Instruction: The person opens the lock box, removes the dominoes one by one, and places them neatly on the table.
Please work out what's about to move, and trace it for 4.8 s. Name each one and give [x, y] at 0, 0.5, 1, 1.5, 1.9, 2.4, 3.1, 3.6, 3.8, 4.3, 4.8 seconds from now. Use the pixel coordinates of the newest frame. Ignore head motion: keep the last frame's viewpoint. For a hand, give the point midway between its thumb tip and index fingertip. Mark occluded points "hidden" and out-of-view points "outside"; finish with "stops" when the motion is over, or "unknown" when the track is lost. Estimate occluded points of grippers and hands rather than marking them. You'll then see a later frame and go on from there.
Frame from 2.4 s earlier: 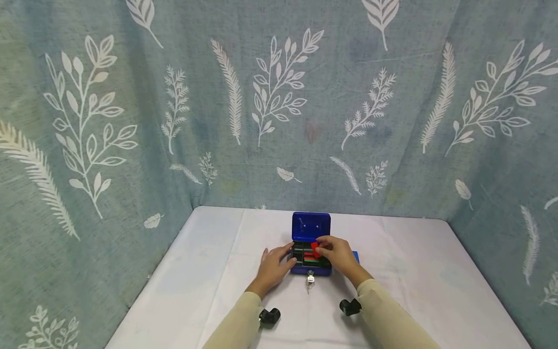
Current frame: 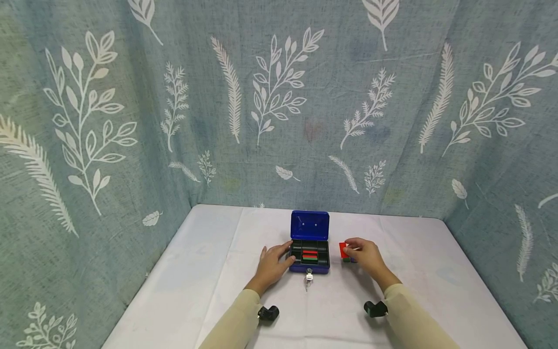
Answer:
red domino: [344, 250] [352, 252] [357, 256] stops
right hand: [334, 246] [342, 247] [347, 251] [352, 252] stops

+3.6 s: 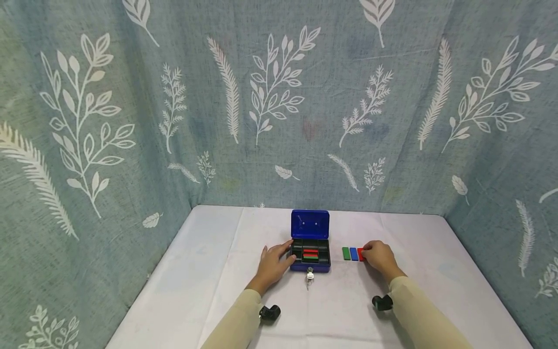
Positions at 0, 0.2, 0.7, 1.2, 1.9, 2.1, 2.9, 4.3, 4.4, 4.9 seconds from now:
right hand: [353, 251] [353, 252] [353, 252] [354, 249] [341, 242] [334, 241] [317, 242] [296, 250] stops

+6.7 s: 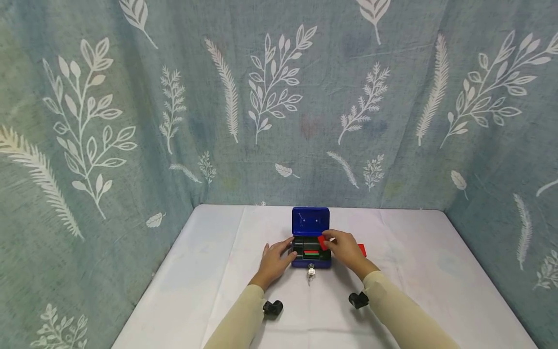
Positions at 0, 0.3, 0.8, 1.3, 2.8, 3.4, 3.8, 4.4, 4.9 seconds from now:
red domino: [323, 242] [327, 244] [334, 245] [347, 243] [371, 250] stops
right hand: [312, 238] [317, 239] [324, 240] [338, 239] [361, 244] stops

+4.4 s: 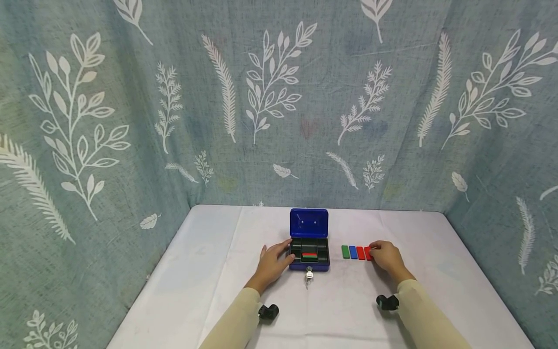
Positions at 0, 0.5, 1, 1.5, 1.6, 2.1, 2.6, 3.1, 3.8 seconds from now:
right hand: [360, 250] [362, 250] [361, 251] [359, 252] [359, 252] [362, 249] [353, 240] [340, 240] [323, 244]

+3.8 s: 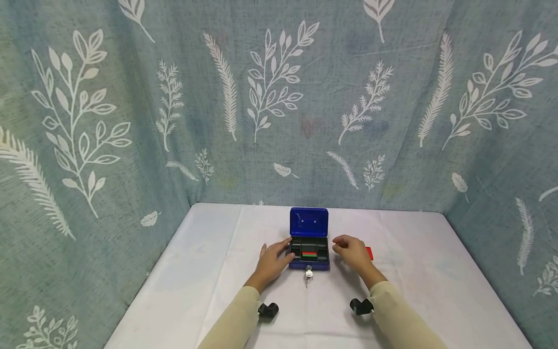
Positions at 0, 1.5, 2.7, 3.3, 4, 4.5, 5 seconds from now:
right hand: [323, 243] [298, 253] stops

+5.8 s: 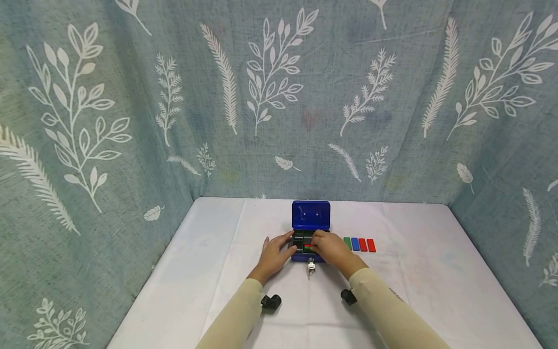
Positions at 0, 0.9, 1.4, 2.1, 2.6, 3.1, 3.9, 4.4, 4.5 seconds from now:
green domino: [309, 250] [308, 249] [309, 247] [308, 242] [311, 240] [314, 236] stops
right hand: [300, 248] [299, 248] [300, 247] [300, 241] [301, 233] [305, 229] [308, 231] stops

